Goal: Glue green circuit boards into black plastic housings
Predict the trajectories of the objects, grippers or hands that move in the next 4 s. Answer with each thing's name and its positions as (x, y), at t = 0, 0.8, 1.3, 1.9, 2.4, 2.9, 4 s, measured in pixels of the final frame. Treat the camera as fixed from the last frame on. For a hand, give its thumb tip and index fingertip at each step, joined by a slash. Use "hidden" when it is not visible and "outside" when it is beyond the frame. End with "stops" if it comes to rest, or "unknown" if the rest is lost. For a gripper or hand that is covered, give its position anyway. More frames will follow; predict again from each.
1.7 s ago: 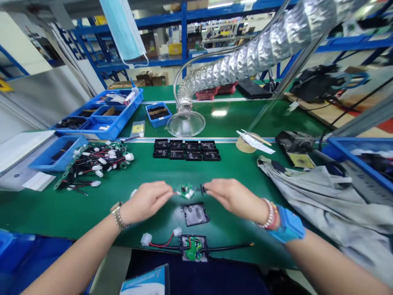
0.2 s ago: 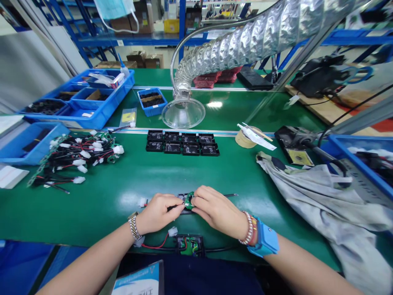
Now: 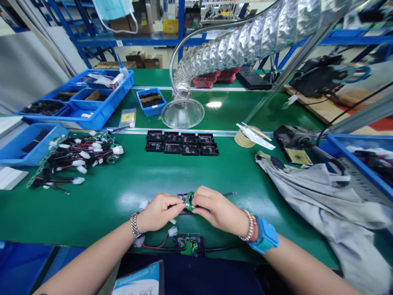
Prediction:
green circuit board with wires: (190, 201) (193, 196) (196, 179) (193, 179) (195, 183) (193, 182) (185, 169)
left hand: (184, 204)/(179, 215) (187, 199)/(188, 207) (190, 192)/(197, 192) (187, 193)/(193, 193) (188, 196)/(195, 195) (186, 193)/(192, 192) (179, 174)/(179, 180)
right hand: (192, 207)/(194, 211) (200, 199)/(199, 204) (205, 182)/(194, 182) (200, 183)/(192, 185) (199, 183)/(200, 194) (199, 182)/(198, 193) (277, 249)/(286, 255)

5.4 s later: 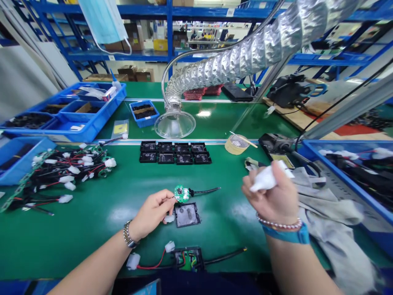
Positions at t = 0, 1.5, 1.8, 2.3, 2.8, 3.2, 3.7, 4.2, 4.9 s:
green circuit board with wires: (182, 193) (184, 197) (183, 198) (184, 197) (186, 199) (185, 198) (184, 196) (184, 195) (187, 215)
white glue tube: (269, 177) (233, 200) (235, 204) (236, 208) (238, 209) (234, 212) (239, 164) (244, 144) (244, 146)
left hand: (178, 197)/(174, 206) (178, 202)/(174, 211) (178, 202)/(174, 211) (178, 202)/(175, 211) (178, 206)/(176, 214) (178, 206)/(176, 214) (178, 202)/(177, 206) (178, 201)/(178, 199) (170, 210)/(182, 212)
right hand: (279, 159)/(268, 184) (215, 193)/(207, 189) (213, 198)/(208, 191) (214, 202)/(208, 196) (212, 201)/(208, 198) (208, 201)/(204, 204) (233, 154)/(236, 165) (236, 138)/(233, 142) (211, 212)/(204, 211)

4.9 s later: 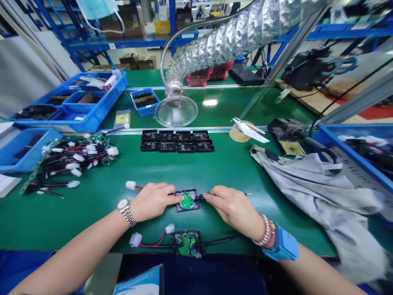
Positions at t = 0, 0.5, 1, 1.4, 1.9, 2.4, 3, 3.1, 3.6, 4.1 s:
left hand: (170, 195)/(182, 198) (175, 200)/(183, 198) (181, 214)/(184, 199) (181, 213)/(183, 198) (180, 213)/(186, 204) (180, 212)/(185, 206) (179, 212)/(184, 207) (180, 212)/(183, 205) (167, 197)/(174, 188) (169, 191)/(167, 197)
right hand: (210, 197)/(204, 197) (210, 203)/(204, 202) (202, 197)/(199, 200) (204, 200)/(203, 207) (204, 201)/(203, 206) (202, 198)/(200, 204) (195, 208)/(190, 203) (195, 208)/(190, 204) stops

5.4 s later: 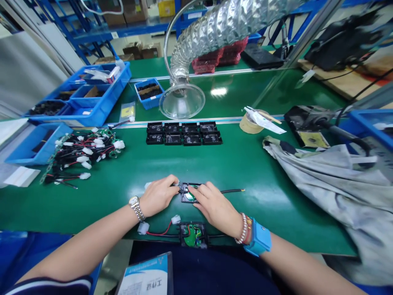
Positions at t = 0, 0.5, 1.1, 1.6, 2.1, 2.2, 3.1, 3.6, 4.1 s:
green circuit board with wires: (190, 194) (189, 195) (193, 191) (194, 191) (195, 217) (195, 240) stops
black plastic housing: (192, 193) (190, 194) (193, 191) (194, 191) (196, 217) (197, 240) (193, 239) stops
black plastic housing: (212, 138) (212, 138) (212, 138) (212, 138) (212, 138) (212, 138) (203, 164) (187, 192) (190, 192)
left hand: (175, 188)/(176, 192) (179, 192)/(176, 194) (186, 204)/(194, 188) (189, 198)/(197, 190) (191, 230)/(198, 211) (192, 257)/(196, 228) (140, 180)/(140, 173) (121, 149)/(120, 141) (58, 144)/(56, 140)
right hand: (195, 201)/(188, 188) (193, 201)/(187, 188) (211, 195)/(203, 187) (210, 190)/(200, 186) (218, 215)/(205, 212) (221, 235)/(206, 233) (206, 168)/(201, 171) (197, 198)/(189, 195) (215, 201)/(208, 191)

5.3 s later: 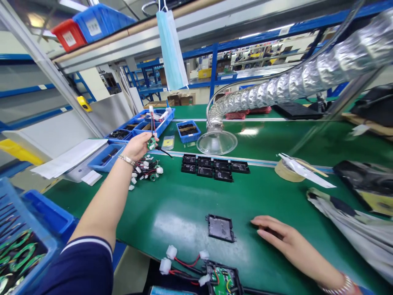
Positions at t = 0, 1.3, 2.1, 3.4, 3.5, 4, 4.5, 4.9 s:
white glue tube: (305, 171) (305, 171) (305, 169) (272, 213) (272, 214) (272, 216) (270, 219) (271, 224)
green circuit board with wires: (152, 143) (213, 196) (216, 200) (218, 205) stops
left hand: (153, 133)/(156, 136) (205, 196)/(203, 202) (210, 202)/(206, 210) (211, 208)/(209, 219) stops
right hand: (257, 228)/(249, 223) (228, 200)/(224, 198) (325, 170)/(307, 173) (251, 200)/(252, 213) (251, 201)/(252, 213) (250, 202)/(251, 213) (248, 202)/(254, 223) (247, 207)/(256, 230)

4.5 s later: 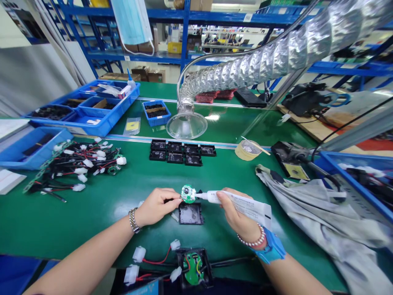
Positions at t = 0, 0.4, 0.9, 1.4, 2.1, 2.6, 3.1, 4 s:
white glue tube: (239, 205) (241, 210) (233, 210) (240, 209) (250, 146) (257, 152) stops
green circuit board with wires: (189, 194) (188, 194) (189, 195) (190, 195) (188, 194) (193, 208) (192, 214) (192, 213)
left hand: (181, 199)/(177, 209) (181, 198)/(178, 209) (182, 201)/(180, 210) (181, 201)/(179, 211) (181, 198)/(178, 208) (176, 205)/(184, 204) (182, 206)/(187, 207) (184, 228)/(188, 217)
right hand: (218, 189)/(222, 207) (218, 194)/(224, 214) (211, 193)/(217, 211) (213, 192)/(219, 209) (251, 145)/(246, 145) (213, 206)/(207, 209) (218, 221)/(209, 215) (210, 214)/(208, 220)

